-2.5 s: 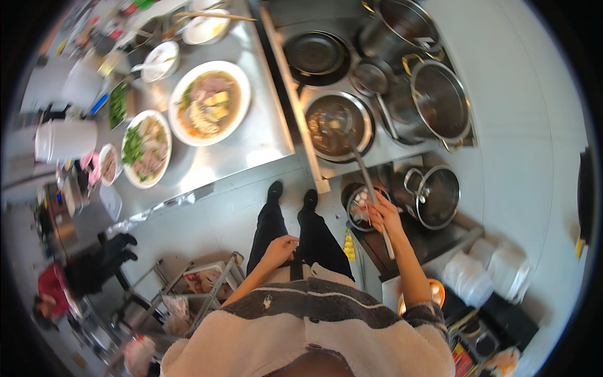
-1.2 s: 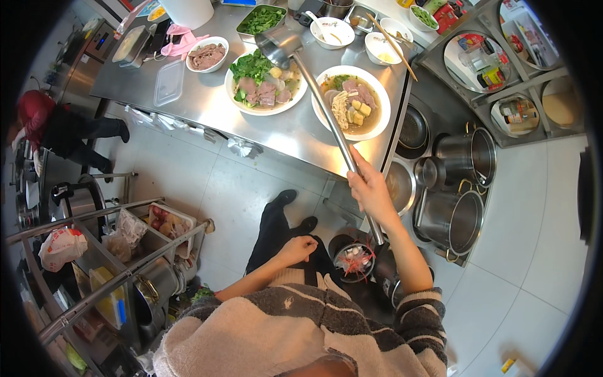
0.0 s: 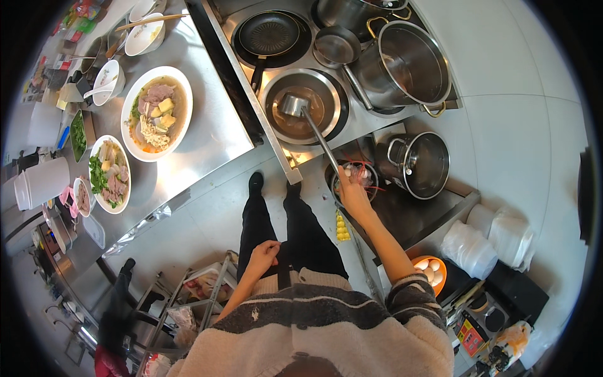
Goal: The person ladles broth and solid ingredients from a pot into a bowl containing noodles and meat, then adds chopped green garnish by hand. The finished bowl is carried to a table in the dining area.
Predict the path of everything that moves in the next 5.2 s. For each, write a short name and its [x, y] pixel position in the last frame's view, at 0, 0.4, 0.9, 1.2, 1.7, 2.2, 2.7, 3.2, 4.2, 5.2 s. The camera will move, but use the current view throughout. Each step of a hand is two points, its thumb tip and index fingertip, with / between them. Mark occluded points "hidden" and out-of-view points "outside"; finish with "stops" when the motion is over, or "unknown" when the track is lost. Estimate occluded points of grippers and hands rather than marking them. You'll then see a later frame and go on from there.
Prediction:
long-handled steel ladle: [320, 139] [330, 132] [323, 134] [319, 141] [315, 145] [307, 150] [309, 154] [319, 163] [307, 168] [303, 167]
right hand: [343, 187]/[342, 166] [347, 184]/[349, 162] [335, 177]/[338, 157] [330, 184]/[335, 165] [334, 182]/[333, 168] [312, 187]/[317, 171] [327, 186]/[321, 175] [342, 196]/[340, 197] [333, 204]/[317, 197] [328, 203]/[311, 195]

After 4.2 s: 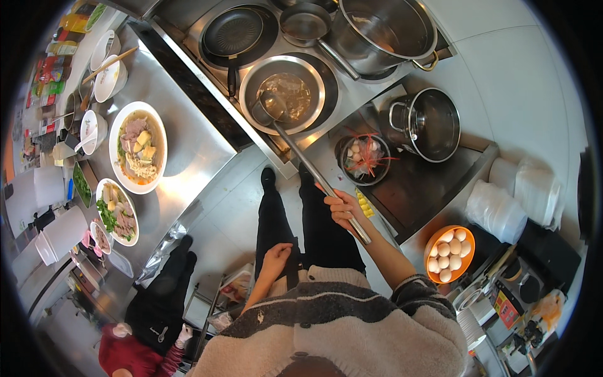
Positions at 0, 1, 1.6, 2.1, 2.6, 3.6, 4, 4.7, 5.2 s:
long-handled steel ladle: [301, 158] [297, 157] [322, 140] [327, 135] [302, 100] [157, 138] [149, 153] [152, 138] [161, 149]
left hand: [289, 249]/[291, 247] [289, 247]/[291, 243] [291, 238]/[293, 235] [291, 234]/[293, 231] [291, 230]/[293, 226] [285, 231]/[289, 227] stops
right hand: [337, 190]/[319, 185] [331, 190]/[312, 185] [347, 183]/[343, 165] [366, 181]/[355, 165] [420, 201]/[396, 159] [243, 172]/[223, 136] [245, 183]/[211, 152] [275, 182]/[235, 156] [275, 181]/[236, 162]

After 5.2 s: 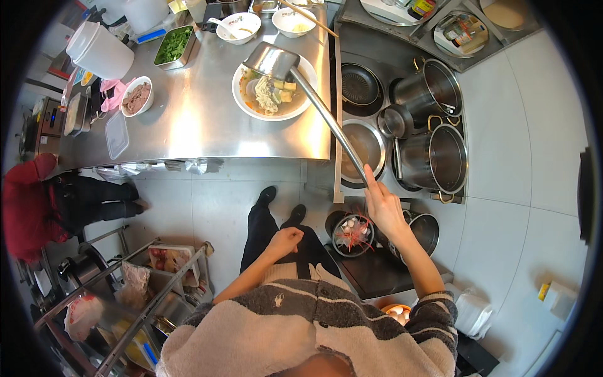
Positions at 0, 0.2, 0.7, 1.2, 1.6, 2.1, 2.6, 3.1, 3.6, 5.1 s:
long-handled steel ladle: [323, 111] [322, 113] [328, 110] [328, 110] [331, 115] [324, 113] [367, 125] [378, 189] [360, 185] [376, 179]
left hand: [301, 236]/[301, 237] [300, 235]/[300, 238] [299, 233]/[299, 236] [289, 209]/[290, 212] [261, 73]/[254, 72] [264, 73]/[260, 75] [266, 74]/[264, 67] [319, 206]/[319, 205] [322, 226]/[320, 229] [318, 225]/[317, 228]
right hand: [368, 193]/[369, 166] [368, 193]/[367, 166] [369, 197]/[370, 170] [371, 193]/[373, 167] [369, 202]/[371, 176] [364, 200]/[367, 173] [382, 205]/[385, 182] [375, 228]/[383, 215] [359, 230]/[366, 212] [369, 225]/[379, 210]

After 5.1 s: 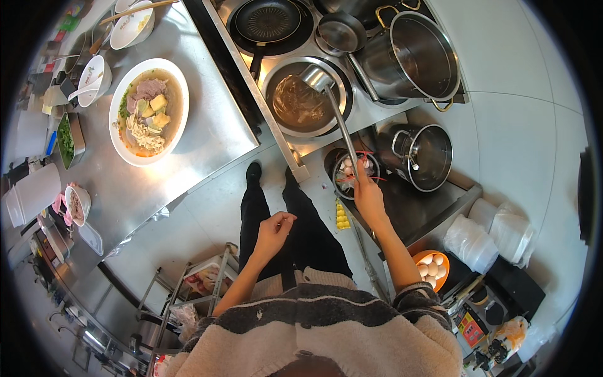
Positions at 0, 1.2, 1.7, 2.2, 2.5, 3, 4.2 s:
long-handled steel ladle: [340, 123] [322, 139] [342, 129] [343, 128] [338, 130] [338, 126] [324, 144]
right hand: [356, 182]/[360, 160] [340, 186]/[342, 168] [360, 188]/[364, 166] [360, 183]/[363, 158] [354, 184]/[357, 159] [353, 182]/[357, 158] [340, 187]/[340, 170]

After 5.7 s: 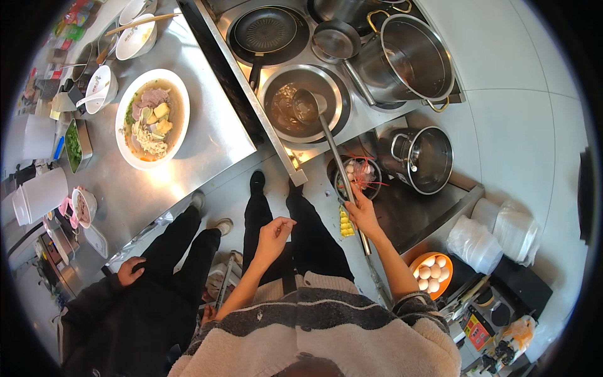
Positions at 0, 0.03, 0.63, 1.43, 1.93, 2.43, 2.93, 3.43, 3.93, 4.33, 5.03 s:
long-handled steel ladle: [333, 149] [333, 149] [334, 144] [336, 142] [319, 147] [338, 128] [337, 131] [339, 133] [333, 135] [351, 155] [341, 154]
left hand: [291, 224]/[293, 224] [291, 224]/[293, 224] [289, 223]/[293, 224] [290, 223]/[293, 223] [289, 223]/[293, 223] [290, 223]/[293, 223] [288, 221]/[292, 223] [288, 221]/[291, 223] [278, 219]/[282, 219] [237, 229]/[242, 224] [148, 175]/[146, 173]
right hand: [346, 205]/[348, 184] [346, 205]/[349, 184] [349, 201]/[354, 178] [351, 195]/[353, 172] [343, 201]/[343, 176] [353, 186]/[357, 161] [351, 188]/[355, 165] [352, 187]/[355, 164] [355, 203]/[357, 179] [371, 207]/[363, 190] [371, 246]/[368, 212]

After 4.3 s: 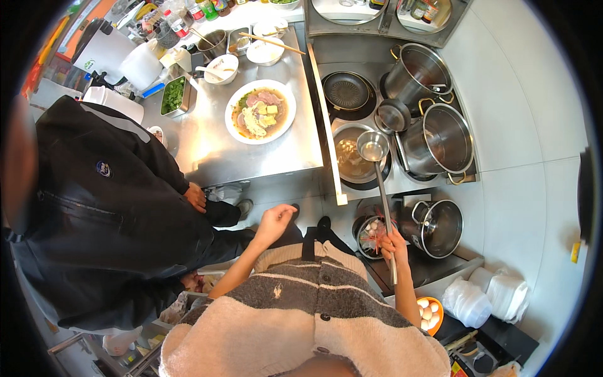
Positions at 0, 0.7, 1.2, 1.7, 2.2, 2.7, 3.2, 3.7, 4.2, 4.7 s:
long-handled steel ladle: [383, 193] [380, 177] [383, 192] [378, 193] [369, 181] [360, 179] [365, 189] stops
left hand: [290, 211]/[294, 210] [243, 144]/[241, 143] [251, 126]/[252, 123] [249, 108]/[250, 101] [260, 154]/[259, 152] [241, 171]/[243, 169] [169, 176]/[173, 173] [147, 165]/[149, 160] [149, 140]/[153, 137] [150, 133]/[154, 130]
right hand: [389, 232]/[386, 219] [387, 240]/[389, 218] [382, 243]/[387, 227] [373, 239]/[379, 222] [371, 225]/[376, 207] [362, 221]/[373, 205] [382, 185]/[385, 185] [179, 136]/[180, 135] [187, 115]/[190, 109] [183, 115]/[184, 116]

